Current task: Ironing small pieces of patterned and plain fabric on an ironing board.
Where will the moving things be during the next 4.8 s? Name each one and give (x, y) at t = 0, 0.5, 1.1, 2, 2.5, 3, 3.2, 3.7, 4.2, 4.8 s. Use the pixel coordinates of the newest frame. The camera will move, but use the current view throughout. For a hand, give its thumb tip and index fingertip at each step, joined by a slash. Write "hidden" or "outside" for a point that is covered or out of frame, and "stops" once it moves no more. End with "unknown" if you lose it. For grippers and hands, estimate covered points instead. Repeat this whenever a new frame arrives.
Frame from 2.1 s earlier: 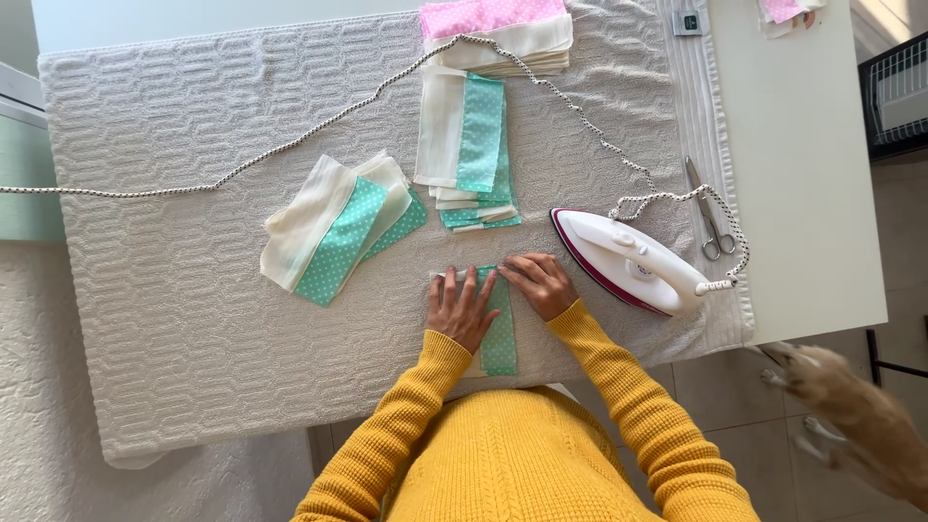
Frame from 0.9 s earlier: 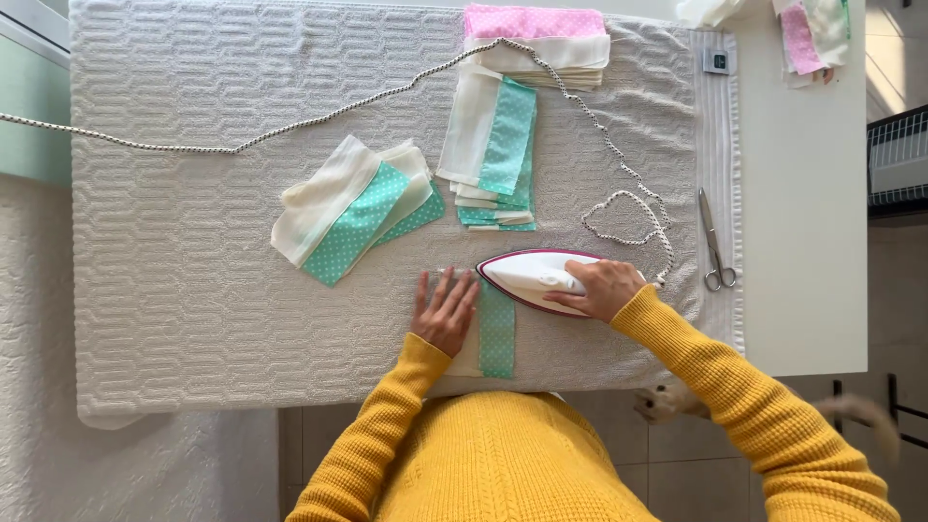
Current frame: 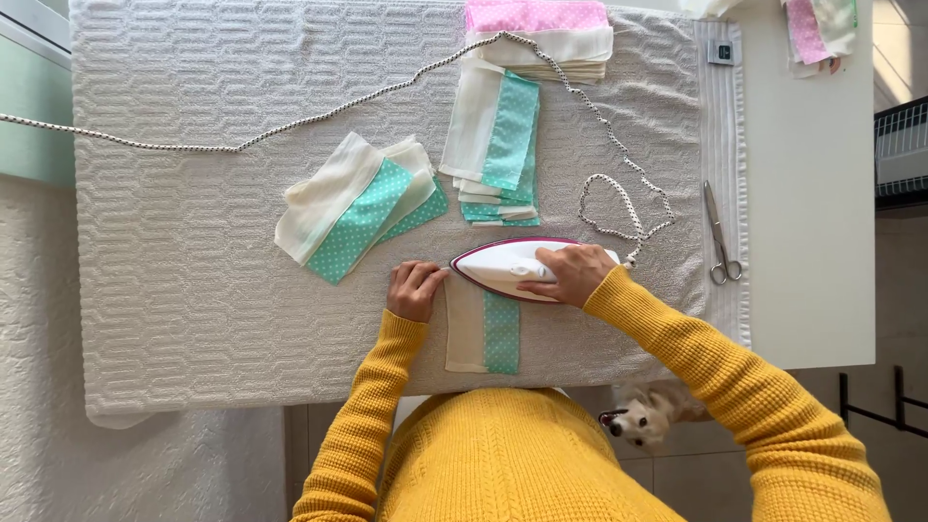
white and magenta iron: (528, 270) (505, 269) (508, 259) (505, 255) (566, 268) (518, 266) (496, 268) (525, 268) (644, 276) (645, 279)
cream and teal dotted fabric piece: (483, 323) (489, 324) (489, 324) (489, 324) (486, 315) (484, 319) (484, 319) (484, 319) (488, 315) (493, 196)
left hand: (438, 279)/(442, 271) (393, 303)/(408, 293) (393, 296)/(411, 292) (398, 293)/(413, 286) (445, 275)/(454, 257) (401, 278)/(399, 256) (396, 278)/(398, 258) (430, 267)/(429, 255) (484, 269)/(479, 264) (503, 130)/(510, 110)
right hand: (520, 286)/(548, 266) (489, 293)/(522, 269) (492, 288)/(523, 262) (493, 281)/(527, 258) (556, 277)/(583, 261) (506, 282)/(538, 261) (486, 289)/(519, 273) (512, 278)/(545, 266) (636, 270)/(670, 270) (496, 237)/(494, 216)

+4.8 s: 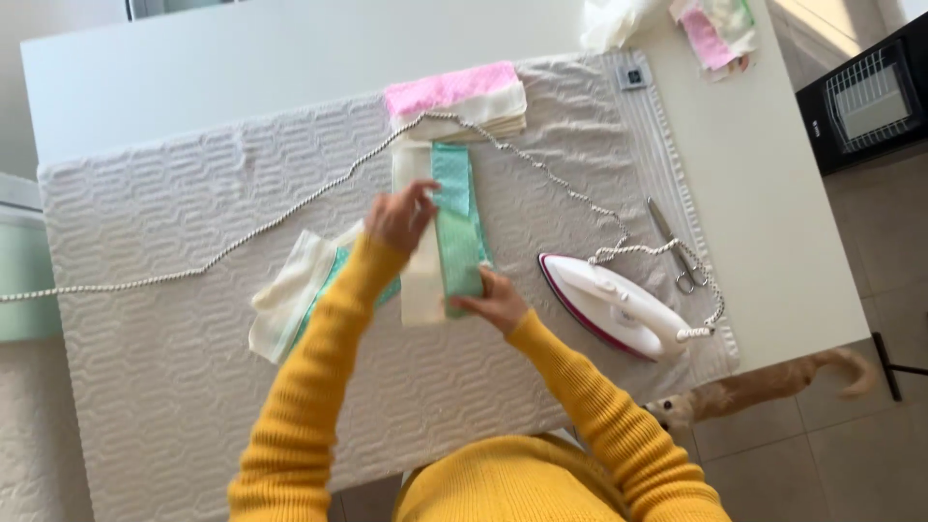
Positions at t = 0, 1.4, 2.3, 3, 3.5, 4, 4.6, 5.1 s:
cream and teal dotted fabric piece: (441, 268) (441, 200) (438, 209) stops
cream and teal dotted fabric piece: (294, 294) (294, 294) (366, 312) (483, 387) (482, 386) (480, 389) stops
left hand: (434, 210)/(436, 191) (457, 246)/(462, 237) (353, 346)/(364, 339) (458, 349)/(450, 331) (451, 338)/(449, 331) (441, 356)/(444, 344) (465, 373)/(452, 344) (465, 368)/(455, 338)
right hand: (455, 303)/(452, 281) (516, 325)/(515, 311) (442, 351)/(446, 310) (485, 338)/(495, 321) (466, 339)/(465, 325) (466, 340)/(464, 334) (466, 337)/(461, 332) (486, 337)/(475, 331)

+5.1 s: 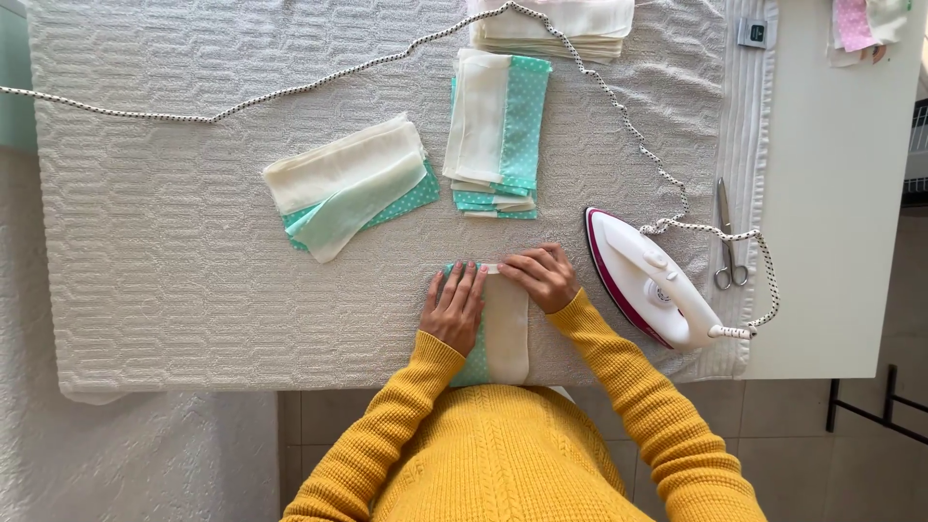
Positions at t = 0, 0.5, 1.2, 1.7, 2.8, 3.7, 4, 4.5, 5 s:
white and magenta iron: (648, 278) (648, 278) (646, 276) (584, 276) (551, 264) (517, 253) (541, 272) (604, 268) (517, 271)
left hand: (481, 301)/(480, 268) (497, 307)/(489, 272) (520, 308)/(516, 269) (515, 310)/(508, 270) (445, 272)/(450, 264) (405, 293)/(413, 273) (430, 286)/(438, 261) (440, 286)/(450, 264) (415, 286)/(419, 274)
right hand: (513, 275)/(503, 265) (528, 273)/(523, 266) (648, 274)/(675, 252) (571, 295)/(599, 274) (534, 287)/(568, 268) (499, 281)/(533, 257) (521, 295)/(554, 278) (586, 283)/(620, 271) (495, 293)/(531, 272)

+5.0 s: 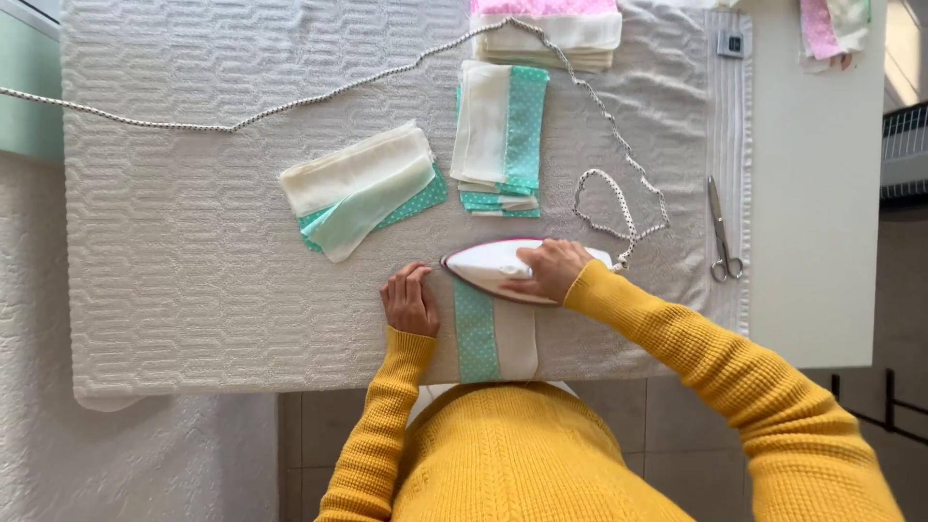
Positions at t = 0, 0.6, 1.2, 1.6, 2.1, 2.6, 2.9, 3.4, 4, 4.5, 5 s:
white and magenta iron: (519, 270) (542, 267) (639, 273) (645, 278) stops
cream and teal dotted fabric piece: (494, 326) (494, 326) (498, 322) (496, 305) (501, 310) (494, 303) (494, 307) stops
left hand: (422, 284)/(427, 272) (441, 264)/(440, 253) (495, 268)/(489, 263) (487, 276)/(480, 251) (478, 391)/(472, 351) (472, 349)/(472, 333) (468, 293)/(462, 281) (464, 252)/(465, 247) (450, 267)/(461, 256) (450, 270)/(462, 258) (487, 282)/(496, 252)
right hand: (501, 286)/(533, 268) (524, 281)/(558, 268) (617, 270)/(654, 249) (513, 343)/(504, 316) (486, 265)/(481, 242) (520, 263)/(528, 239) (514, 261)/(521, 241) (497, 262)/(499, 243) (500, 261)/(503, 256) (505, 262)/(502, 256) (509, 264)/(504, 255)

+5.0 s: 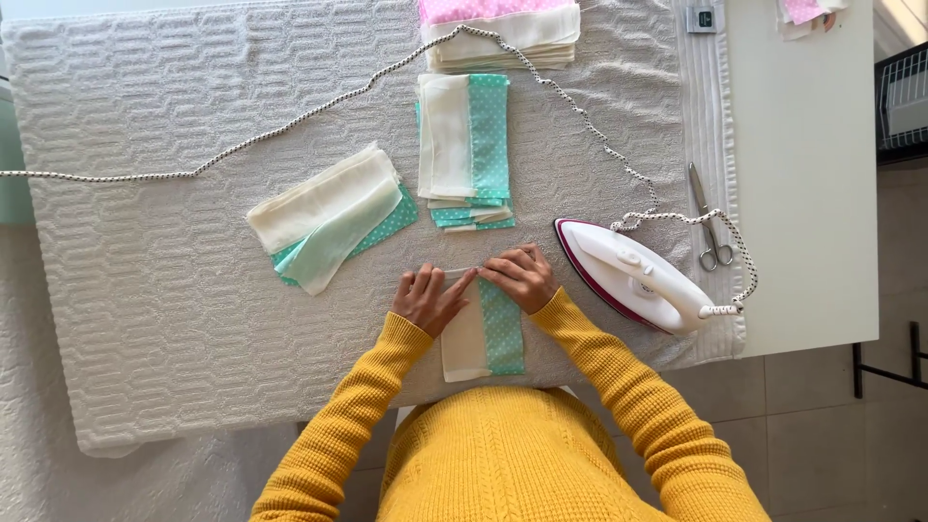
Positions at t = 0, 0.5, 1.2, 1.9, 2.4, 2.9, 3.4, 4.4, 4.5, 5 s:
white and magenta iron: (631, 276) (631, 276) (628, 274) (577, 276) (556, 273) (540, 269) (518, 266) (496, 271) (498, 268) (567, 277)
left hand: (468, 297)/(473, 267) (463, 290)/(472, 268) (482, 298)/(496, 267) (485, 301)/(490, 270) (475, 305)/(468, 277) (433, 279)/(433, 271) (424, 287)/(430, 279) (376, 295)/(384, 291) (381, 299)/(388, 291) (435, 306)/(436, 279)
right hand: (489, 277)/(482, 269) (513, 271)/(507, 263) (589, 263)/(593, 243) (556, 290)/(578, 264) (535, 290)/(555, 263) (519, 288)/(540, 263) (491, 290)/(518, 267) (469, 285)/(495, 264) (475, 287)/(500, 266) (542, 285)/(567, 264)

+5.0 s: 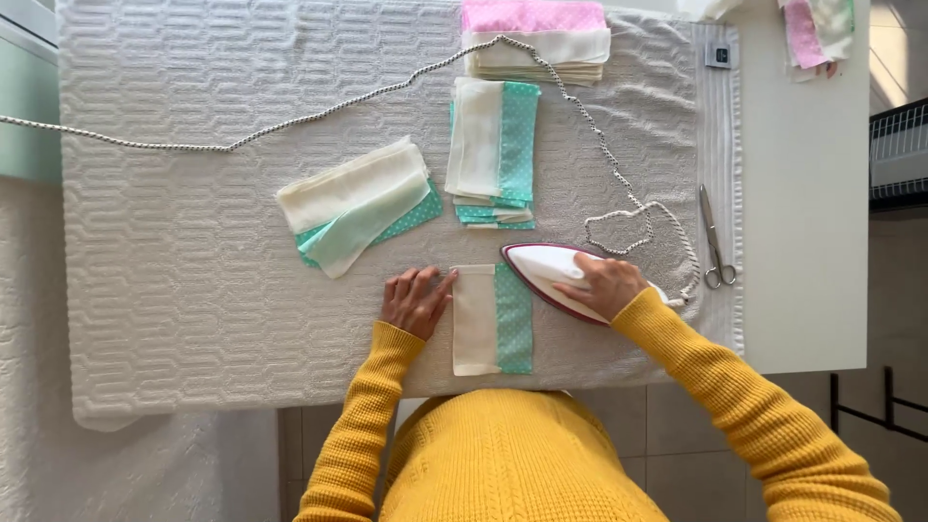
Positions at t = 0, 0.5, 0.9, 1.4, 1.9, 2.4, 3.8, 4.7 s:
white and magenta iron: (577, 283) (542, 279) (515, 276) (516, 276) (518, 278) (600, 280) (626, 277) (626, 277)
cream and teal dotted fabric piece: (493, 319) (492, 324) (492, 324) (492, 324) (492, 324) (492, 317) (490, 112) (501, 159)
cream and teal dotted fabric piece: (357, 204) (357, 204) (357, 204) (357, 204) (357, 204) (357, 204) (347, 196) (469, 310)
left hand: (449, 300)/(453, 272) (442, 292)/(437, 266) (422, 285)/(416, 264) (419, 283)/(415, 263) (426, 283)/(423, 267) (462, 269)/(457, 262) (422, 188)/(400, 159) (436, 336)/(461, 271)
right hand: (555, 286)/(579, 269) (524, 291)/(549, 272) (488, 292)/(516, 275) (491, 290)/(521, 271) (491, 287)/(517, 268) (586, 274)/(610, 256) (462, 153)/(465, 124) (504, 308)/(507, 292)

